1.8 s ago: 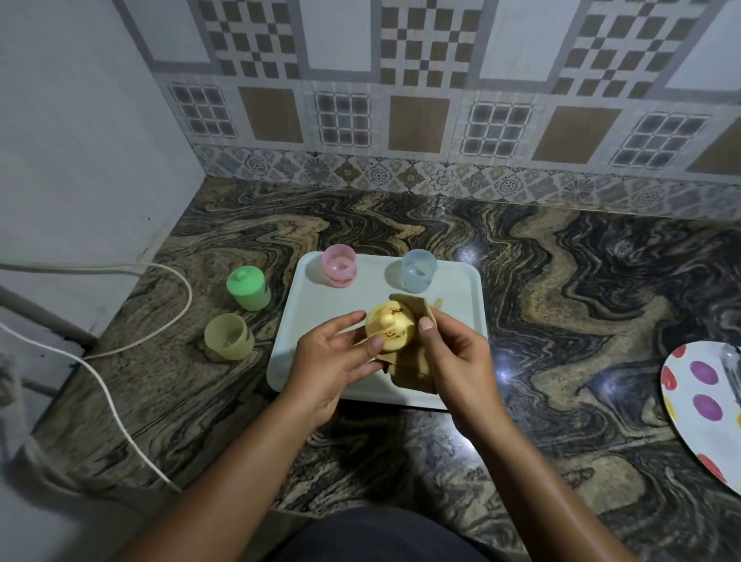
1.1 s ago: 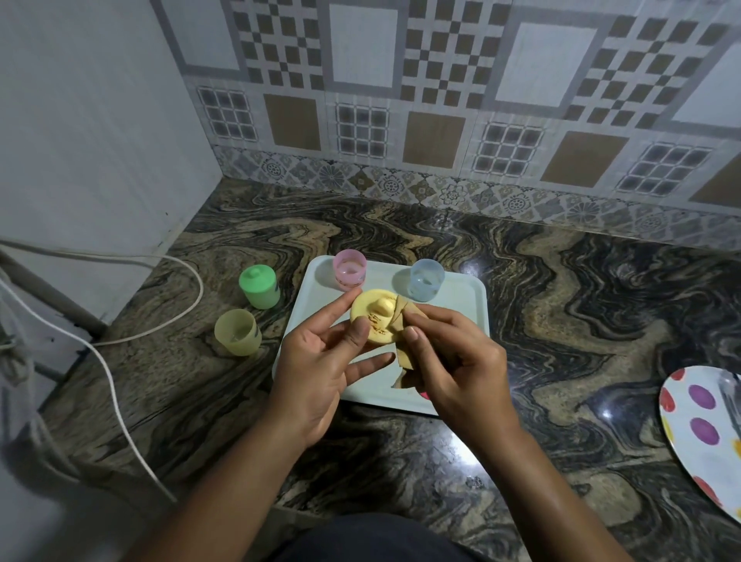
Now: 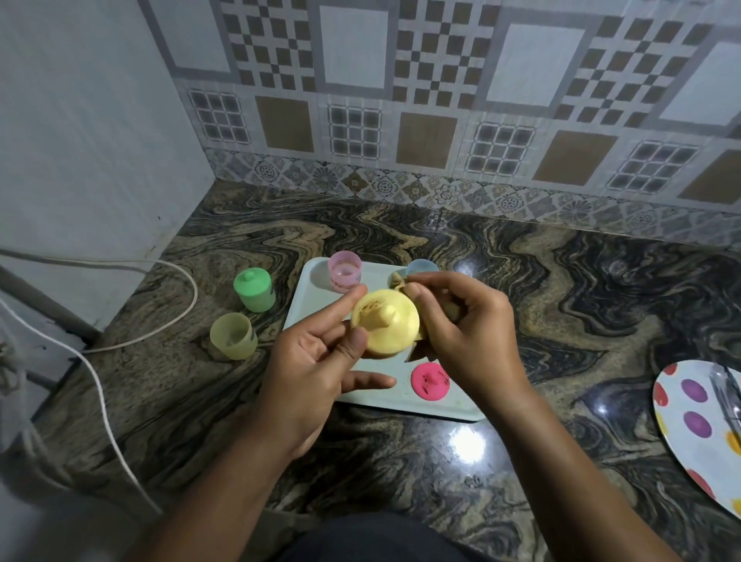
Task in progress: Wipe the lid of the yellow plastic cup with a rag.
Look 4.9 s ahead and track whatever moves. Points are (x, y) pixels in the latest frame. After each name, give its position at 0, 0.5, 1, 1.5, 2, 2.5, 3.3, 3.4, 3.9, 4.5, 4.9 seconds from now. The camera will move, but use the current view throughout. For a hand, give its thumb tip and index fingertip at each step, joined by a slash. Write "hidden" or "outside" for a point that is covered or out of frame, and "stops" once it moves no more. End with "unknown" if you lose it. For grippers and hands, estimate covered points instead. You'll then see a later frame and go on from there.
yellow plastic lid with knob: (386, 321) (359, 309) (356, 303) (349, 302) (346, 296) (367, 314) (369, 326) (367, 317) (360, 320) (353, 317) (352, 307)
tan rag: (421, 317) (406, 335) (405, 331) (399, 325) (396, 318) (419, 305) (419, 320) (416, 310) (411, 323) (405, 324) (404, 330)
left hand: (366, 334)/(364, 287) (356, 328)/(351, 279) (358, 326)/(346, 273) (356, 320)/(340, 273) (345, 312)/(343, 271) (360, 327)/(356, 279) (351, 336)/(352, 287) (348, 324)/(350, 280) (344, 327)/(347, 287) (348, 335)/(344, 288) (332, 317)/(338, 279)
right hand: (413, 287)/(408, 285) (389, 316)/(389, 304) (384, 305)/(390, 297) (378, 299)/(381, 298) (381, 303)/(384, 287) (400, 284)/(399, 279) (396, 301)/(391, 288) (395, 291)/(391, 282) (393, 304)/(386, 292) (384, 304)/(380, 293) (394, 303)/(389, 293)

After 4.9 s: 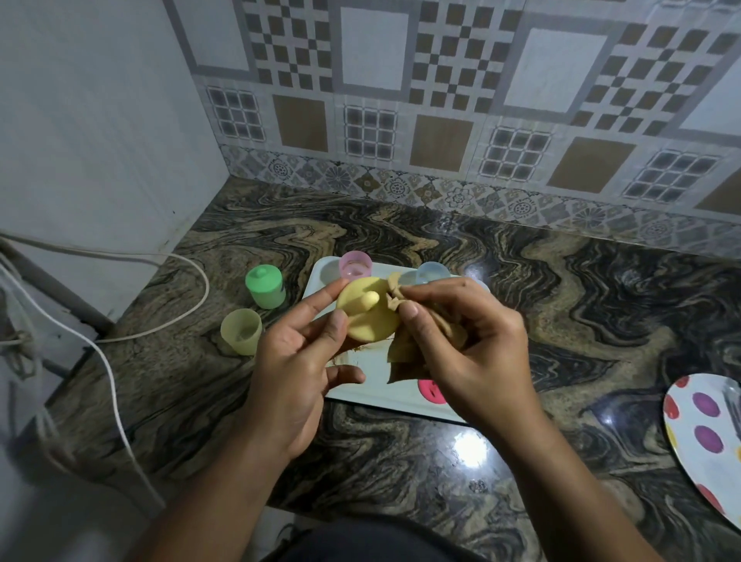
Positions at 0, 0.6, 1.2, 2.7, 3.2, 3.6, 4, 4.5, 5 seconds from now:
yellow plastic lid with knob: (367, 308) (360, 308) (363, 309) (357, 312) (354, 315) (361, 316) (360, 314) (361, 315) (368, 324)
tan rag: (418, 333) (406, 332) (402, 335) (406, 319) (407, 341) (414, 328) (413, 333) (413, 328) (424, 317)
left hand: (347, 317)/(354, 280) (340, 315)/(346, 282) (342, 316)/(355, 283) (352, 331)/(339, 281) (345, 328)/(343, 288) (357, 330)/(345, 280) (340, 324)/(346, 286) (370, 331)/(354, 282) (343, 324)/(346, 295)
right hand: (409, 305)/(404, 295) (403, 308)/(400, 295) (400, 311)/(395, 299) (396, 310)/(399, 279) (390, 327)/(381, 305) (393, 308)/(388, 289) (395, 316)/(388, 303) (393, 308)/(391, 298) (404, 297)/(399, 291)

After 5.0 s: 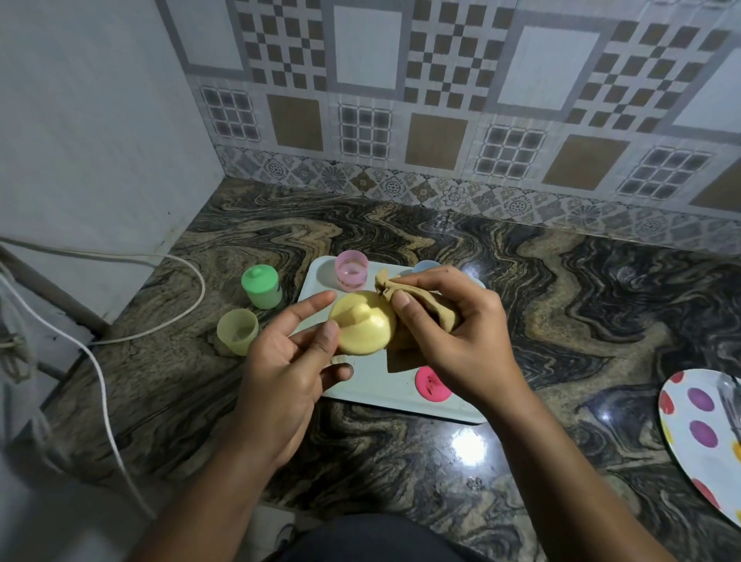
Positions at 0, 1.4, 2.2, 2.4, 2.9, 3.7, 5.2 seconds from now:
yellow plastic lid with knob: (362, 322) (280, 323) (229, 300) (263, 317) (273, 303) (296, 324) (298, 353)
tan rag: (419, 315) (338, 334) (289, 322) (318, 286) (330, 315) (358, 326) (349, 320)
left hand: (338, 322)/(341, 294) (255, 322)/(266, 290) (212, 311)/(214, 276) (237, 317)/(250, 288) (265, 320)/(262, 275) (272, 336)/(277, 303) (265, 356)/(281, 321)
right hand: (398, 295)/(394, 289) (319, 313)/(313, 307) (272, 309)/(266, 298) (296, 277)/(293, 267) (301, 304)/(300, 295) (324, 319)/(319, 312) (321, 312)/(316, 305)

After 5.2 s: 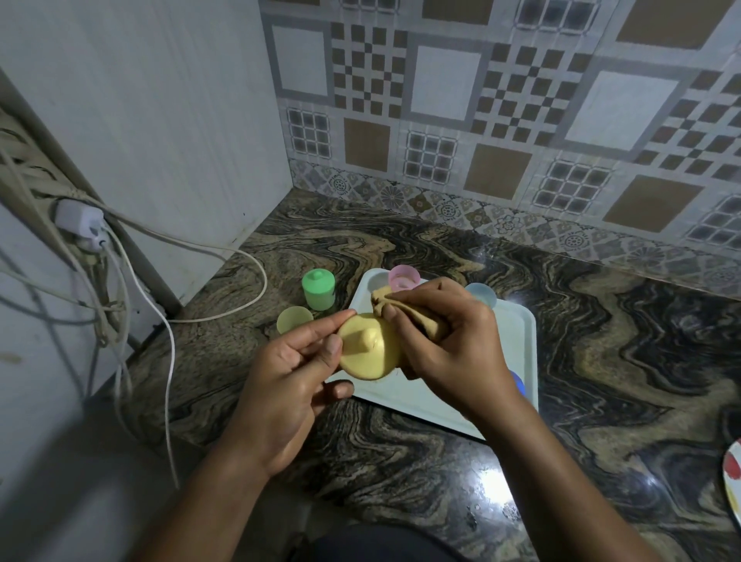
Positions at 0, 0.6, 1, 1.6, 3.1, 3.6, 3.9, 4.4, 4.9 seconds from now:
yellow plastic lid with knob: (368, 345) (337, 343) (328, 319) (327, 312) (353, 317) (359, 287) (362, 292) (353, 295) (355, 299)
tan rag: (417, 322) (374, 318) (369, 303) (375, 305) (413, 313) (468, 285) (422, 281) (396, 282) (401, 286)
left hand: (341, 343)/(355, 315) (329, 348)/(334, 314) (305, 318)/(304, 291) (302, 306)/(308, 285) (325, 305)/(323, 284) (318, 285)/(326, 259) (331, 286)/(330, 266) (327, 287)/(321, 270) (331, 293)/(320, 276)
right hand: (392, 311)/(388, 304) (356, 303)/(348, 301) (348, 289)/(345, 270) (348, 295)/(351, 283) (382, 304)/(386, 292) (425, 280)/(432, 260) (400, 283)/(406, 266) (378, 303)/(381, 285) (377, 307)/(382, 288)

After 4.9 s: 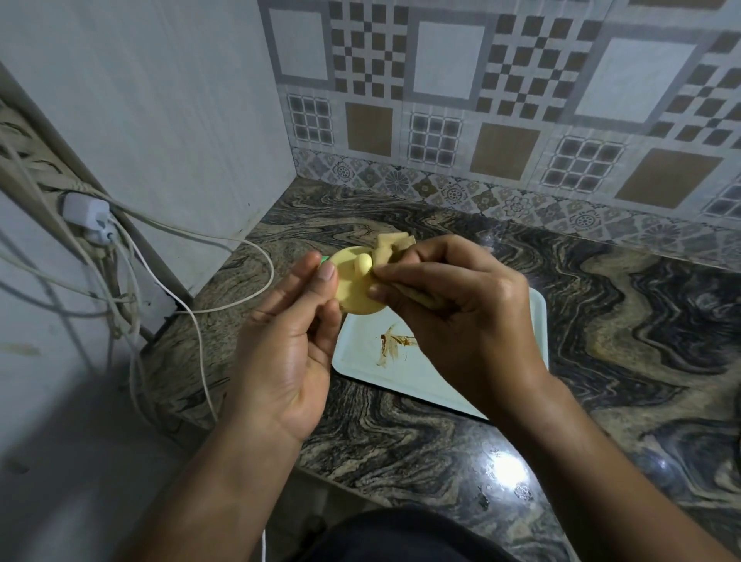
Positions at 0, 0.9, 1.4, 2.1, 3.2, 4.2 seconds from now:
yellow plastic lid with knob: (359, 279) (352, 259) (365, 269) (366, 273) (370, 275) (353, 293)
tan rag: (405, 265) (428, 269) (427, 265) (424, 279) (424, 281) (407, 288)
left hand: (334, 274)/(323, 257) (315, 264)/(315, 245) (332, 267)/(333, 250) (340, 266)/(343, 244) (343, 276)/(349, 254) (340, 293)/(337, 272)
right hand: (382, 287)/(386, 268) (407, 286)/(411, 263) (402, 261)/(403, 251) (391, 280)/(396, 260) (404, 278)/(401, 268) (385, 282)/(383, 266)

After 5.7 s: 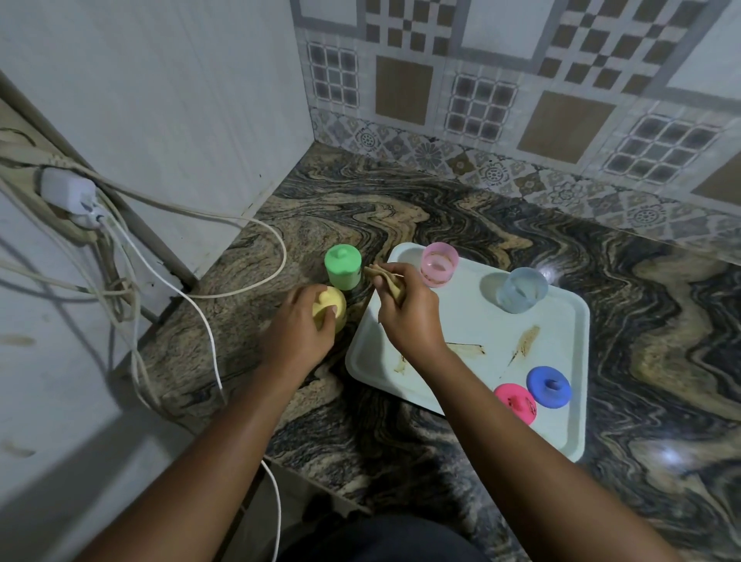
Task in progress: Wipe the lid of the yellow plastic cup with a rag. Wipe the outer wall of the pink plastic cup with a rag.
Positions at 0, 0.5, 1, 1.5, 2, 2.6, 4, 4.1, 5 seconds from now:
tan rag: (389, 282) (390, 288) (394, 301) (391, 303) (392, 306) (482, 307) (565, 297) (567, 296) (585, 310)
pink plastic cup: (438, 264) (438, 264) (438, 264) (438, 264) (438, 264) (442, 265) (522, 282) (529, 281) (550, 310)
left hand: (334, 309)/(325, 291) (341, 315)/(323, 286) (342, 320)/(330, 283) (344, 330)/(328, 291) (347, 336)/(323, 283) (425, 275)/(442, 252) (490, 250)/(496, 243) (495, 253)/(494, 244) (559, 262)/(556, 258)
right hand: (380, 278)/(384, 269) (404, 279)/(393, 282) (413, 284)/(402, 288) (407, 286)/(399, 286) (410, 286)/(398, 296) (498, 297)/(488, 286) (490, 352)/(530, 262) (488, 347)/(539, 255) (483, 341)/(578, 275)

